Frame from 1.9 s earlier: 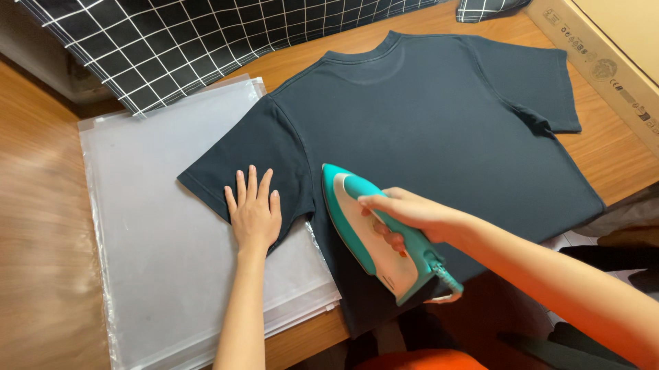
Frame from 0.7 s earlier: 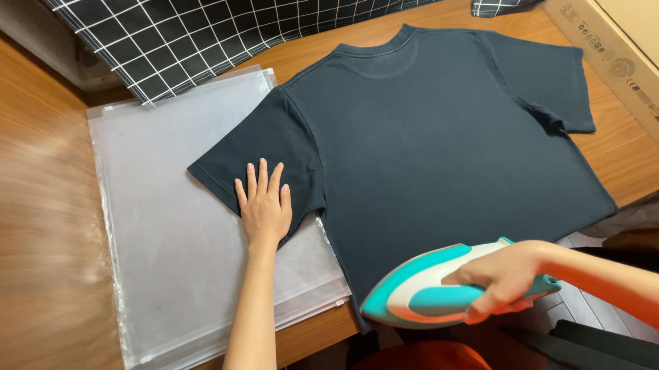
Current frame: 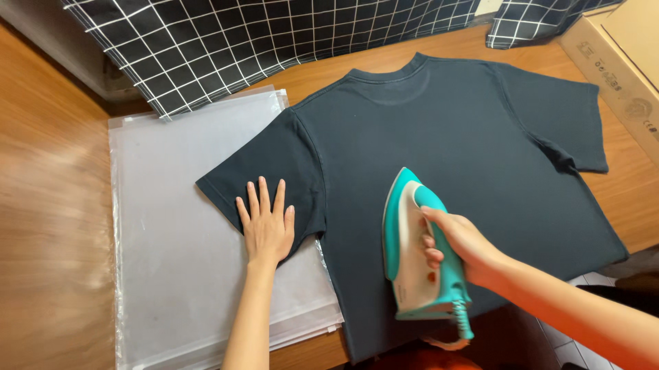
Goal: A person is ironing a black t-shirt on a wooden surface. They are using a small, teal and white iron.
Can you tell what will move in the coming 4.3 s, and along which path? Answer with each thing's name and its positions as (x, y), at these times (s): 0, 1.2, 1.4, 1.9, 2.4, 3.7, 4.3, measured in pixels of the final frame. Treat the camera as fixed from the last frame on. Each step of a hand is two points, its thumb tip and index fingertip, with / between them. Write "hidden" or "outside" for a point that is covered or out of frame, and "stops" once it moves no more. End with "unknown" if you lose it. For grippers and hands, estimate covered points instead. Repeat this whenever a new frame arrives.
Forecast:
teal and white iron: (422, 250) (357, 148) (365, 163) (348, 157) (286, 175) (263, 191) (249, 193)
left hand: (291, 208)/(282, 182) (292, 207)/(280, 182) (289, 209)/(279, 185) (224, 188)/(201, 179) (207, 189)/(201, 189) (196, 183)/(194, 184) (197, 184)/(193, 186)
right hand: (418, 211)/(418, 225) (338, 108)/(344, 124) (346, 133)/(353, 148) (335, 126)/(340, 140) (277, 133)/(283, 144) (246, 159)/(255, 173) (235, 178)/(246, 185)

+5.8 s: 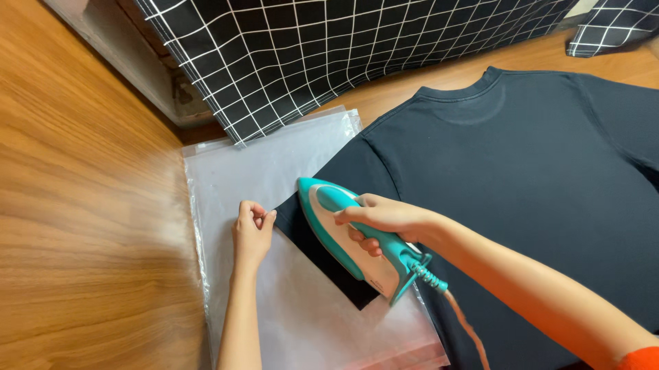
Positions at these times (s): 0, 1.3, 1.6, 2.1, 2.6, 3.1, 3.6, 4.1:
teal and white iron: (357, 238) (363, 241) (367, 211) (369, 231) (371, 236) (365, 248) (352, 254) (353, 260)
right hand: (338, 223)/(343, 229) (338, 221)/(341, 231) (352, 169)/(354, 183) (354, 195)/(356, 209) (356, 203)/(359, 216) (344, 227)/(348, 236) (340, 251)/(348, 252) (338, 257)/(348, 257)

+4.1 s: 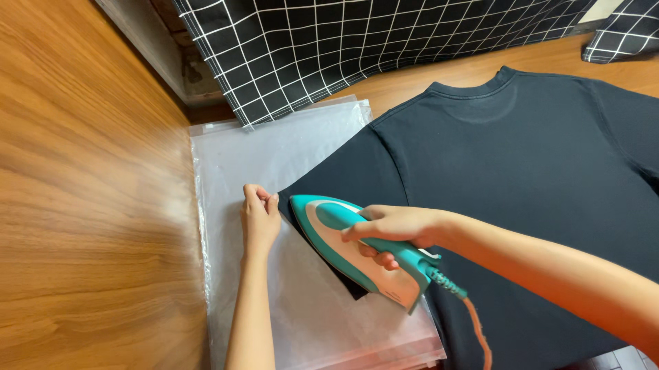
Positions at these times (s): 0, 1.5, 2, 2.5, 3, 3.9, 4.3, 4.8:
teal and white iron: (360, 247) (368, 216) (362, 226) (366, 220) (357, 231) (341, 231) (369, 204) (354, 226)
right hand: (346, 242)/(355, 244) (358, 178)/(359, 191) (340, 198)/(345, 210) (354, 186)/(355, 201) (341, 219)/(351, 226) (318, 206)/(327, 220) (364, 163)/(363, 177) (336, 217)/(344, 222)

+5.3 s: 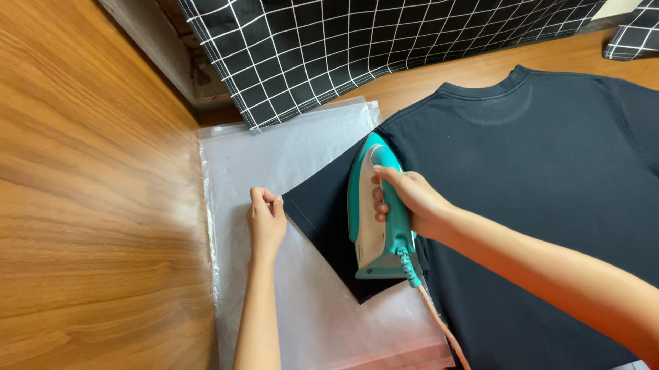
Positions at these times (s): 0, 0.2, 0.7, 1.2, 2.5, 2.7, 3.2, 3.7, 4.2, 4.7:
teal and white iron: (381, 209) (381, 215) (358, 234) (455, 224) (464, 174) (467, 189) (476, 188) (491, 204) (481, 160) (485, 175)
left hand: (277, 200)/(271, 202) (276, 200)/(271, 202) (277, 199)/(271, 201) (289, 199)/(275, 184) (389, 206)/(381, 178) (390, 206)/(380, 178) (405, 198)/(399, 169) (407, 200)/(392, 170) (408, 199)/(393, 170) (402, 200)/(391, 174)
right hand: (368, 171)/(370, 184) (370, 179)/(370, 192) (337, 222)/(342, 225) (450, 197)/(455, 206) (455, 154)/(458, 161) (460, 163)/(459, 171) (465, 168)/(473, 176) (484, 196)/(493, 201) (472, 125)/(469, 135) (480, 136)/(478, 147)

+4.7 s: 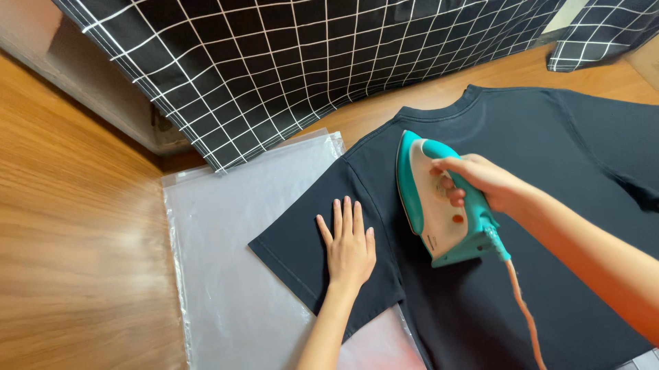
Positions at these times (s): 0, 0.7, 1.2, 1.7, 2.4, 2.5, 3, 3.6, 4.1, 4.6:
teal and white iron: (443, 200) (454, 229) (534, 359) (521, 325) outside outside outside (644, 348) (550, 316) (653, 301)
left hand: (370, 229)/(357, 204) (369, 262)/(360, 233) (369, 262)/(361, 233) (367, 285)/(360, 255) (365, 299)/(349, 270) (364, 299)/(348, 270) (438, 299)/(411, 265) (475, 289)/(457, 257) (471, 292)/(456, 257) (471, 286)/(454, 256)
right hand: (433, 164)/(433, 173) (444, 213)/(453, 216) outside (506, 319)/(526, 320) outside outside outside (637, 320)/(649, 342) (529, 286)/(537, 302) outside/(645, 268)

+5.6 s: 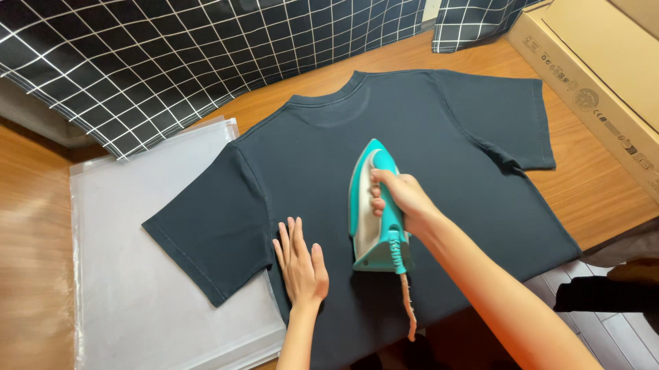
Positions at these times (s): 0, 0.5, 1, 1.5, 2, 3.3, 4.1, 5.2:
teal and white iron: (377, 209) (425, 252) (409, 212) (544, 246) (482, 285) (406, 332) (571, 262) outside
left hand: (314, 246)/(298, 220) (324, 238)/(310, 214) (326, 228)/(314, 205) (326, 229)/(314, 204) (324, 227)/(311, 207) (300, 236)/(297, 216) (324, 244)/(310, 220) (324, 242)/(311, 217)
right hand: (371, 177)/(376, 184) (418, 222)/(431, 245) (398, 180)/(398, 190) (551, 212)/(537, 221) (470, 276)/(470, 281) (402, 357)/(420, 344) (572, 231)/(581, 249) outside

